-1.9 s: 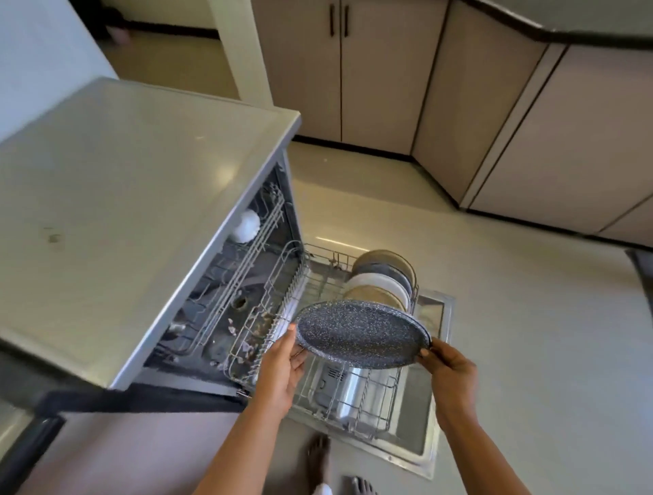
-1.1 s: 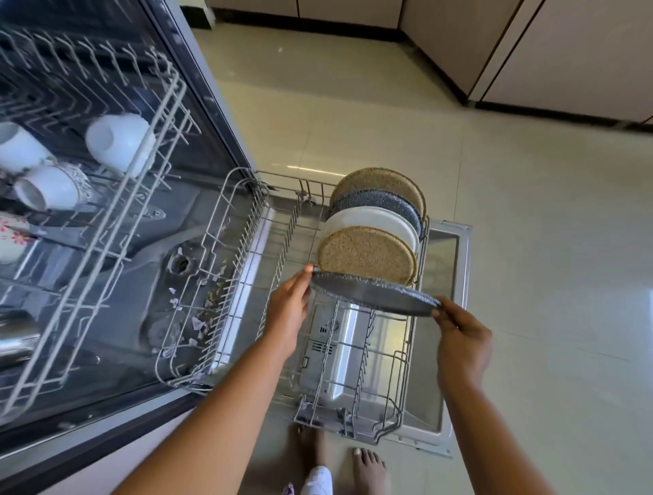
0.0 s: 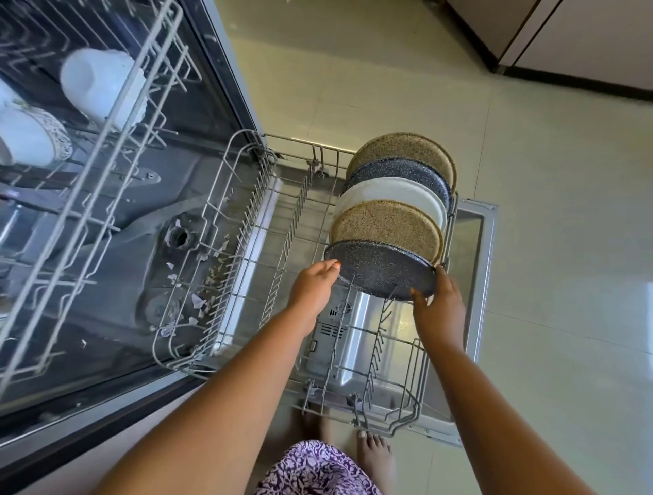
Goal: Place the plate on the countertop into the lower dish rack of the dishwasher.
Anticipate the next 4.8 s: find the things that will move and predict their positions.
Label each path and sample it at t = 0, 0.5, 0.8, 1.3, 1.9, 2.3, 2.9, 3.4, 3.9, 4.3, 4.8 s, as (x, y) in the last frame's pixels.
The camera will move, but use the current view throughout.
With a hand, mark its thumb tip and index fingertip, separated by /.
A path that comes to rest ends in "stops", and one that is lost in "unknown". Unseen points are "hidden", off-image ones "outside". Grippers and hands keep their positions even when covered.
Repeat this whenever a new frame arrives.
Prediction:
left hand: (336, 264)/(336, 259) (324, 290)/(328, 282) (280, 333)/(288, 327) outside unknown
right hand: (415, 290)/(436, 265) (370, 336)/(397, 308) (366, 366)/(389, 325) outside unknown

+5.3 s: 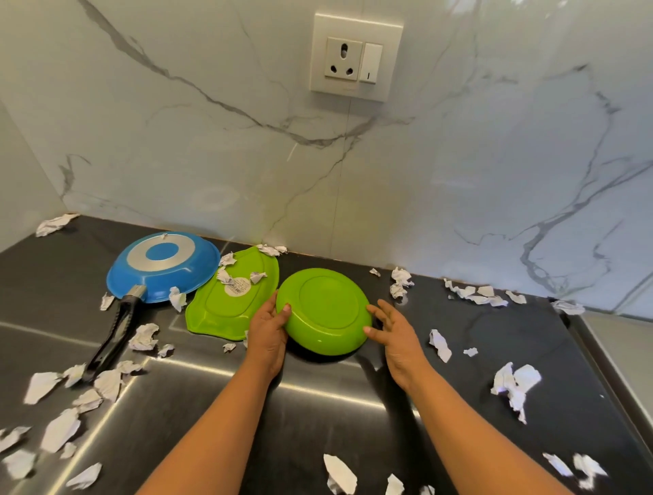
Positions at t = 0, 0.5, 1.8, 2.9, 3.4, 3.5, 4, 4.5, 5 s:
round green plate: (324, 311) (357, 357) outside hidden outside outside outside outside outside
left hand: (291, 309)/(285, 290) (309, 379)/(305, 335) (615, 480)/outside outside outside outside outside outside outside
right hand: (362, 337)/(376, 305) (414, 375)/(397, 362) outside unknown

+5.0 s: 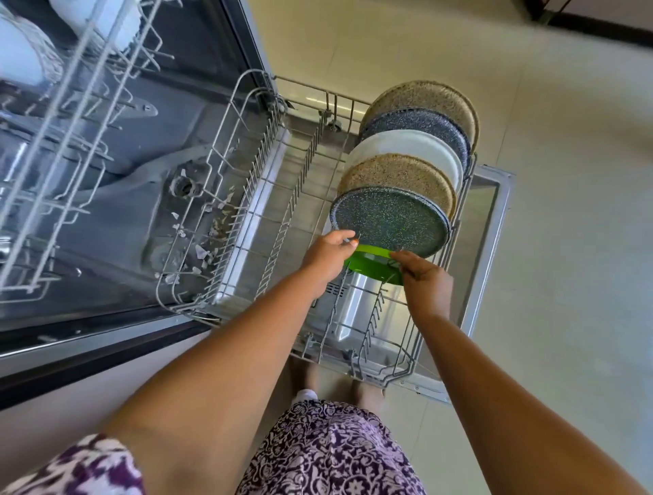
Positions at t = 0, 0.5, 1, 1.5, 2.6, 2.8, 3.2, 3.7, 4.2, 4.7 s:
round green plate: (373, 263) (373, 263) (365, 272) (347, 308) stops
left hand: (355, 245)/(355, 234) (337, 252)/(339, 241) (307, 309)/(318, 300) unknown
right hand: (403, 273)/(392, 254) (405, 286)/(401, 263) (384, 306)/(381, 274) unknown

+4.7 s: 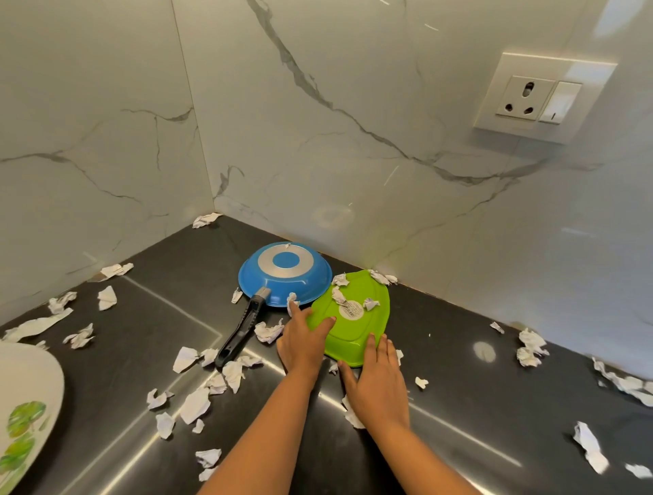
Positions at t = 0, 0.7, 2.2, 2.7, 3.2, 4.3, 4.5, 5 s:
green leaf-shaped plate: (350, 316) (357, 313) outside outside hidden hidden hidden hidden
left hand: (331, 314)/(293, 298) (346, 329)/(344, 313) outside outside unknown
right hand: (342, 358)/(375, 327) (351, 361)/(388, 328) outside unknown

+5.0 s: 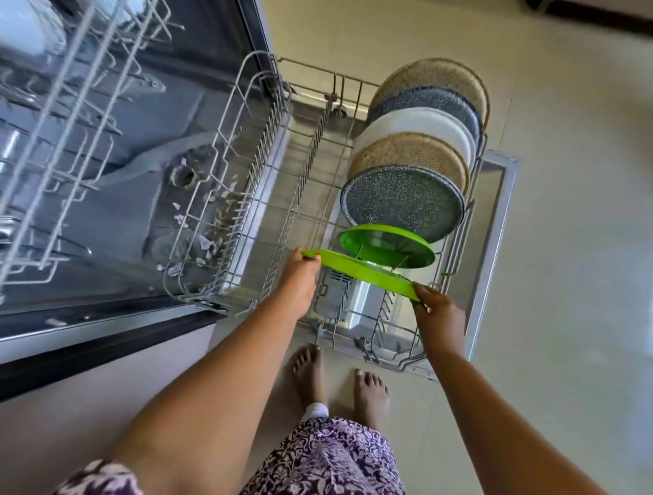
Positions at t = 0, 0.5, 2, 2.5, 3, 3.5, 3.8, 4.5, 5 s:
left hand: (318, 262)/(317, 251) (319, 256)/(315, 252) (307, 299)/(311, 285) (56, 461)/(56, 432) unknown
right hand: (415, 304)/(414, 284) (420, 291)/(419, 270) (389, 314)/(397, 281) (329, 430)/(310, 359) unknown

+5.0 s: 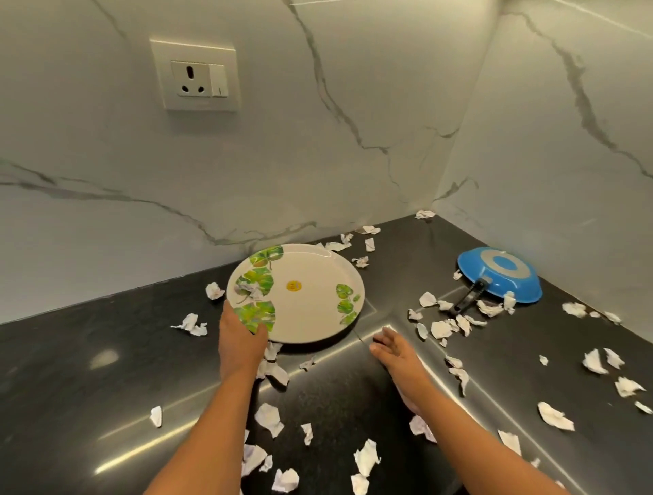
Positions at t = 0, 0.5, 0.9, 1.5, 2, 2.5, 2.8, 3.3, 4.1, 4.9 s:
large white plate with leaf print: (295, 292) (304, 290) (309, 289) (321, 301) (435, 328) outside outside outside hidden hidden
left hand: (263, 324)/(239, 298) (255, 311)/(229, 293) (264, 309)/(245, 289) (264, 316)/(231, 285) (367, 316)/(342, 279) (518, 423)/(516, 392) outside outside unknown
right hand: (372, 349)/(382, 331) (370, 313)/(367, 311) (359, 314)/(362, 322) (368, 338)/(373, 340) (494, 388)/(497, 390) outside outside unknown

